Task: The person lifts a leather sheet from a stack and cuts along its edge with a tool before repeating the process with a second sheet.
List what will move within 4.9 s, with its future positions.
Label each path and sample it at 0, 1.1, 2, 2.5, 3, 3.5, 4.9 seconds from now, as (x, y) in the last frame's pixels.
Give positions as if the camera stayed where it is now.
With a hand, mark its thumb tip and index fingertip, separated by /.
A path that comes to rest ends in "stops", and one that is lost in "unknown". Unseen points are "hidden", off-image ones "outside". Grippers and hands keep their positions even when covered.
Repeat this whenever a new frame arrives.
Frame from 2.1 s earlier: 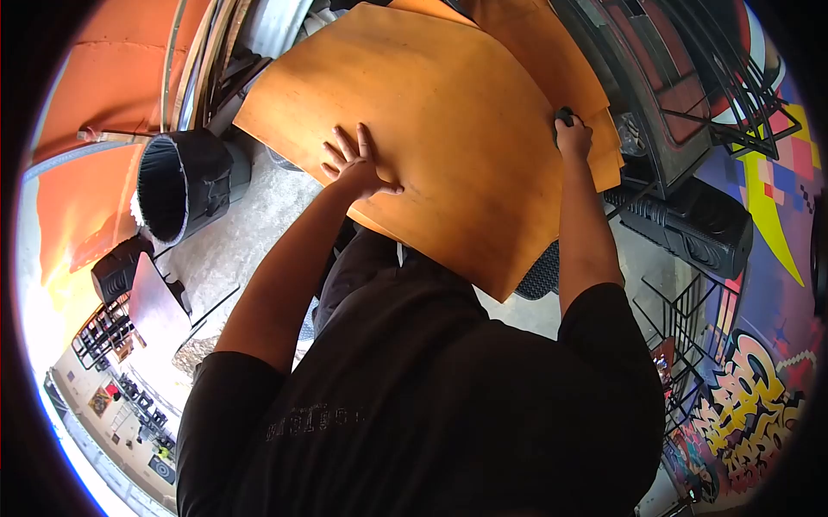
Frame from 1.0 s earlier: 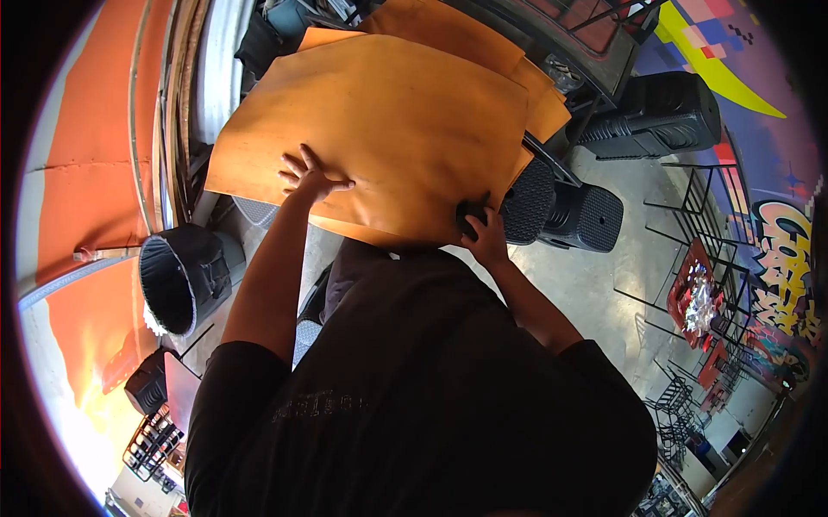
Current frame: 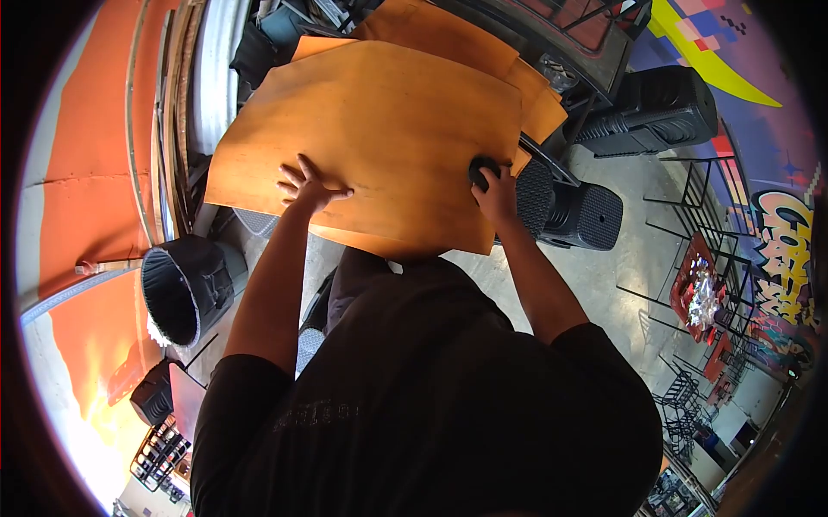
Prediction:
orange leather sheet: (382, 145) (382, 145) (382, 145) (382, 145) (362, 143) (370, 136) (349, 177)
black cloth pad: (483, 171) (501, 117) (505, 90) (467, 195) (447, 258) (471, 243) (503, 222)
left hand: (351, 195)/(297, 156) (350, 194)/(296, 157) (349, 194)/(295, 157) (314, 196)/(295, 173) (254, 199)/(261, 198) (234, 193)/(241, 181) (310, 155)/(300, 131)
right hand: (475, 186)/(481, 168) (494, 122)/(507, 113) (495, 94)/(506, 87) (461, 198)/(477, 187) (464, 243)/(458, 237) (491, 236)/(483, 224) (499, 225)/(508, 214)

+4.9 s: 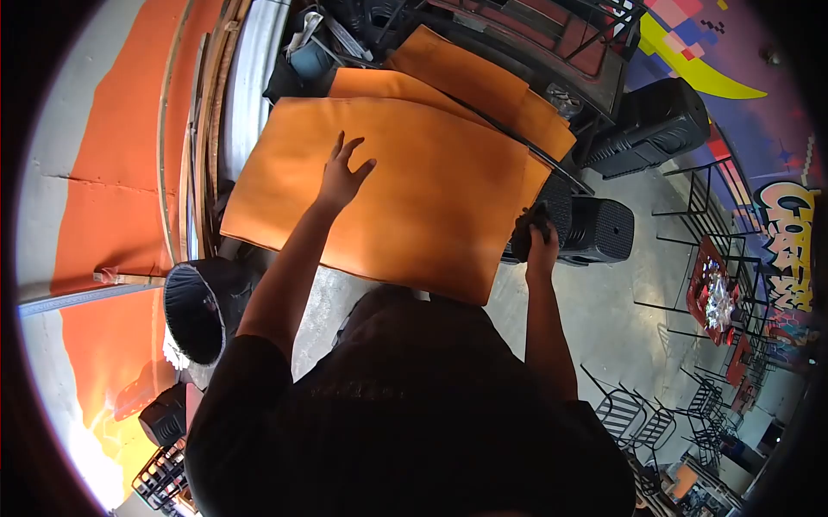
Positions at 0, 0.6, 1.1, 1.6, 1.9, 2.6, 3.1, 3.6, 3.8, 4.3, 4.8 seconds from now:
orange leather sheet: (395, 191) (381, 185) (377, 128) (458, 119) (458, 148) (466, 147) (462, 145) (464, 141) stops
black cloth pad: (536, 222) (494, 302) (499, 310) (513, 279) (468, 201) (453, 203) (443, 205) (440, 207) (440, 192) (462, 189) (471, 194)
left hand: (372, 161)/(362, 140) (291, 226)/(290, 227) (313, 109)/(289, 84) (410, 201)/(412, 165) (404, 203)/(404, 172) (411, 198)/(413, 199) stops
right hand: (533, 224)/(539, 216) (500, 292)/(495, 287) (502, 300)/(503, 294) (519, 268)/(519, 266) (463, 214)/(473, 196) (452, 206)/(453, 192) (444, 205)/(446, 194) (441, 207)/(441, 195) (439, 188)/(440, 177) (458, 186)/(460, 175) (471, 193)/(472, 183)

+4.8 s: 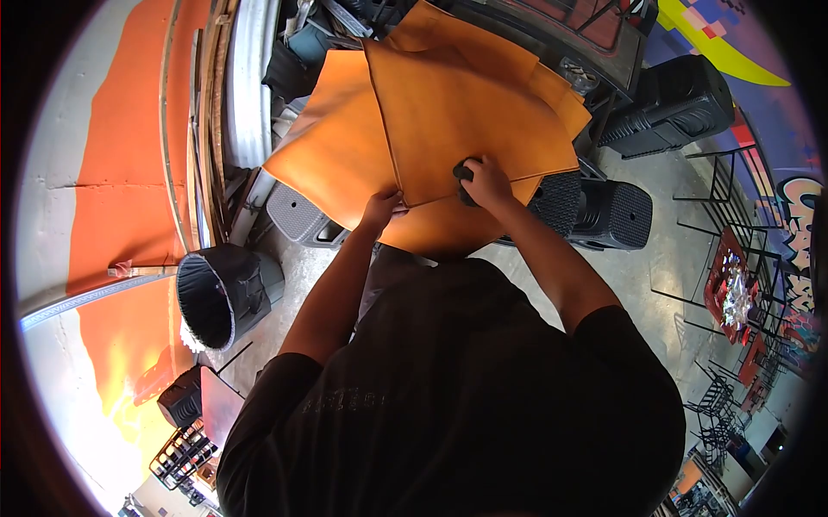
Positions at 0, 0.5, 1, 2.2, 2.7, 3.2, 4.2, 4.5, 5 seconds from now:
orange leather sheet: (459, 116) (461, 122) (458, 127) (451, 142) stops
black cloth pad: (464, 180) (457, 187) (456, 183) (496, 191) (494, 194) (490, 195) (527, 191) (506, 201) (514, 201)
left hand: (401, 191)/(405, 191) (401, 191)/(405, 192) (389, 199)/(394, 199) (384, 228)/(389, 228) (384, 210)/(382, 205) stops
right hand: (464, 179)/(466, 167) (458, 191)/(460, 178) (457, 187)/(459, 173) (491, 190)/(499, 174) (490, 213)/(489, 185) (484, 205)/(487, 186) (524, 191)/(533, 178) (501, 203)/(507, 187) (511, 203)/(519, 188)

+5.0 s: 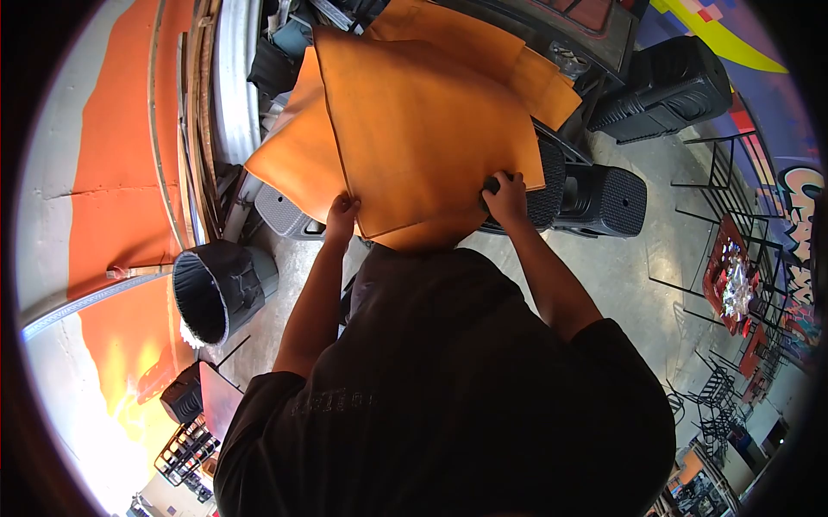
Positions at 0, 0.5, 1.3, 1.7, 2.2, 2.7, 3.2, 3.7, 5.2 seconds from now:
orange leather sheet: (420, 129) (421, 129) (422, 129) (418, 129) (409, 127) (403, 121) (394, 116) (396, 114) (405, 125)
black cloth pad: (492, 189) (506, 182) (509, 188) (476, 181) (373, 189) (381, 184) (376, 200) (361, 207) (404, 178)
right hand: (488, 191)/(496, 175) (504, 184)/(513, 171) (501, 192)/(510, 176) (470, 184)/(474, 166) (372, 202)/(367, 186) (379, 195)/(375, 179) (375, 213)/(369, 196) (363, 215)/(358, 199) (401, 188)/(400, 171)

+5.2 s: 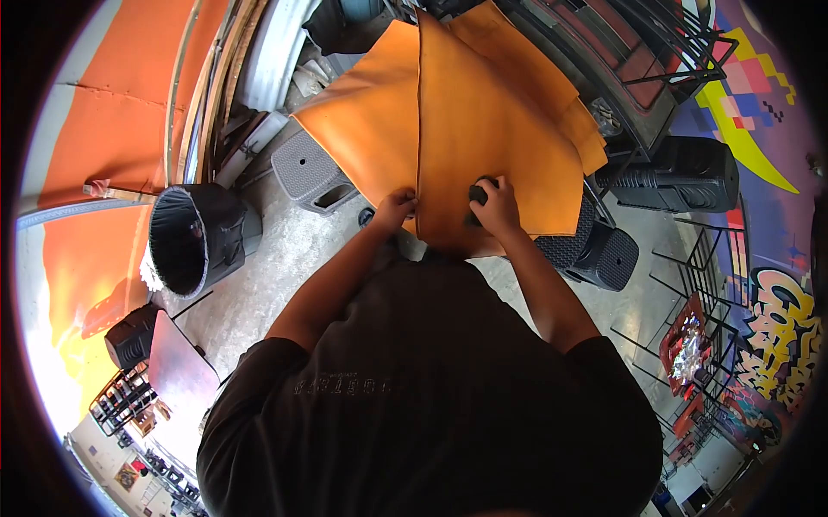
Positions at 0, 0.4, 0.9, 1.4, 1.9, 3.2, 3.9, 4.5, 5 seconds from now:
orange leather sheet: (492, 145) (495, 139) (498, 146) (501, 147) (500, 147) (501, 153) (500, 152) (501, 153) (508, 162)
black cloth pad: (480, 195) (465, 213) (504, 198) (531, 204) (532, 208) (552, 217) (566, 217) (539, 218) (529, 223)
left hand: (416, 200)/(417, 201) (415, 199)/(417, 200) (416, 198)/(419, 196) (415, 198)/(418, 197) (415, 199)/(418, 198) (415, 199)/(419, 200) (414, 199)/(417, 199) (430, 228)/(429, 226) (442, 163)/(431, 163)
right hand: (474, 203)/(478, 187) (460, 224)/(461, 208) (498, 203)/(503, 189) (529, 204)/(535, 191) (529, 208)/(536, 195) (549, 216)/(559, 204) (567, 209)/(578, 200) (538, 216)/(547, 203) (526, 222)/(536, 208)

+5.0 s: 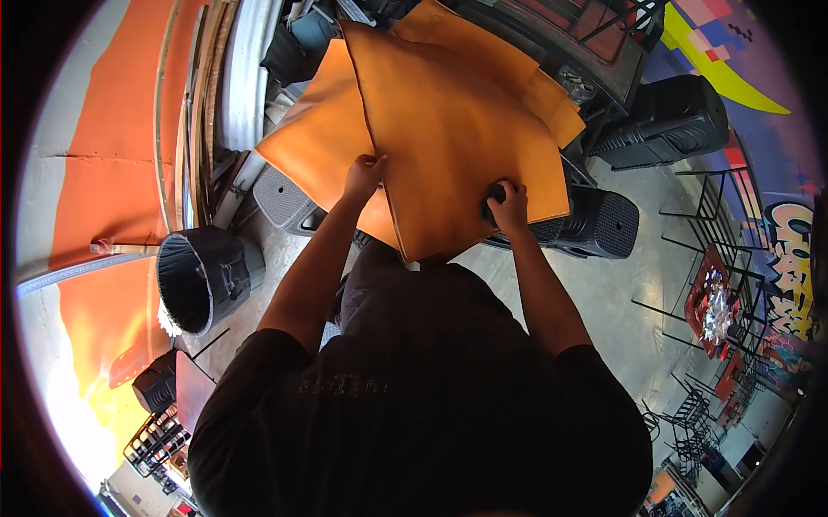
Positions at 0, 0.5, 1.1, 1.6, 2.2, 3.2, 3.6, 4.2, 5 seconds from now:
orange leather sheet: (455, 142) (420, 131) (352, 110) (370, 104) (385, 100) (383, 107) stops
black cloth pad: (494, 200) (460, 198) (385, 172) (365, 204) (364, 206) (434, 160) (405, 174) (443, 155) (461, 144)
left hand: (387, 159)/(380, 162) (352, 139)/(351, 146) (319, 163)/(321, 166) (343, 168)/(343, 166) (342, 167)/(341, 167) (340, 166)/(339, 166) (338, 166)/(338, 166) (336, 177)/(334, 176) (335, 177)/(332, 177)
right hand: (490, 199)/(498, 183) (458, 198)/(468, 180) (382, 173)/(387, 153) (363, 217)/(362, 199) (369, 215)/(366, 200) (429, 159)/(430, 144) (404, 185)/(404, 168) (437, 155)/(440, 139) (455, 138)/(466, 125)

